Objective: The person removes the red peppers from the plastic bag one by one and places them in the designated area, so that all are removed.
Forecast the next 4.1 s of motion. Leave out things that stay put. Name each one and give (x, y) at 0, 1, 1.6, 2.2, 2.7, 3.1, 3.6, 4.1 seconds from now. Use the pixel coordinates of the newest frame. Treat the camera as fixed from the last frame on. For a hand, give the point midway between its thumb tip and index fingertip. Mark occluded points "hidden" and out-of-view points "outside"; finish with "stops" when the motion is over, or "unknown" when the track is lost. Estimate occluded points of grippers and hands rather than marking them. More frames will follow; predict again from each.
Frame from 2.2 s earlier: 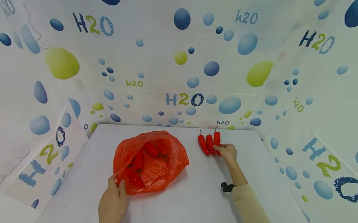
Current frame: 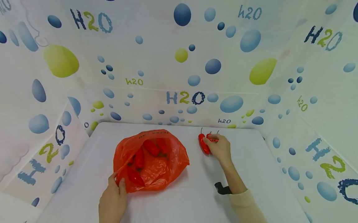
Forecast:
right hand: (203, 138) (175, 142) (154, 155) (142, 168) (137, 173) (135, 179) (134, 180) (135, 182)

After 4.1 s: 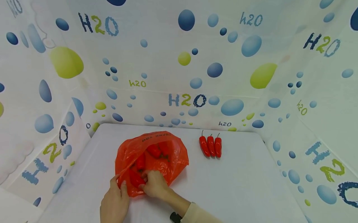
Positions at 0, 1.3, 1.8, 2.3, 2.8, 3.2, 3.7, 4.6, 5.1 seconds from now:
red pepper: (137, 179) (146, 163) (149, 161) (154, 159) (160, 156) (164, 154) (170, 153) (186, 143) (199, 137)
right hand: (137, 183) (149, 168) (151, 166) (156, 165) (162, 163) (166, 161) (170, 160) (187, 149) (200, 144)

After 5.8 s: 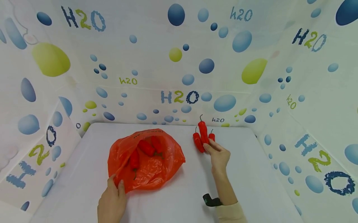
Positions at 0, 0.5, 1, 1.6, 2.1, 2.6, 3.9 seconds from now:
red pepper: (204, 133) (211, 134) (215, 136) (218, 139) stops
right hand: (203, 140) (210, 140) (213, 142) (216, 145) (216, 147) (215, 146) (214, 140)

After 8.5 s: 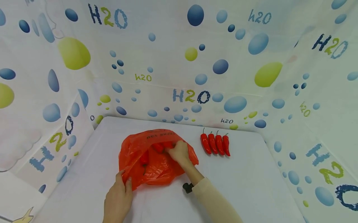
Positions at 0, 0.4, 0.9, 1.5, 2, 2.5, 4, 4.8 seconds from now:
red pepper: (167, 145) (167, 146) (168, 148) (171, 149) (176, 150) (182, 151) (208, 156) (221, 160)
right hand: (164, 149) (163, 147) (164, 149) (168, 153) (174, 155) (180, 157) (206, 162) (219, 166)

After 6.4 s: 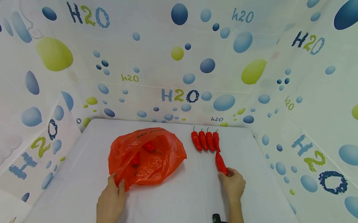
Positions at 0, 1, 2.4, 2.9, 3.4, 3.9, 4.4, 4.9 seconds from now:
right hand: (220, 171) (219, 165) (179, 147) (169, 146) (163, 145) (156, 146) (149, 147) (146, 147)

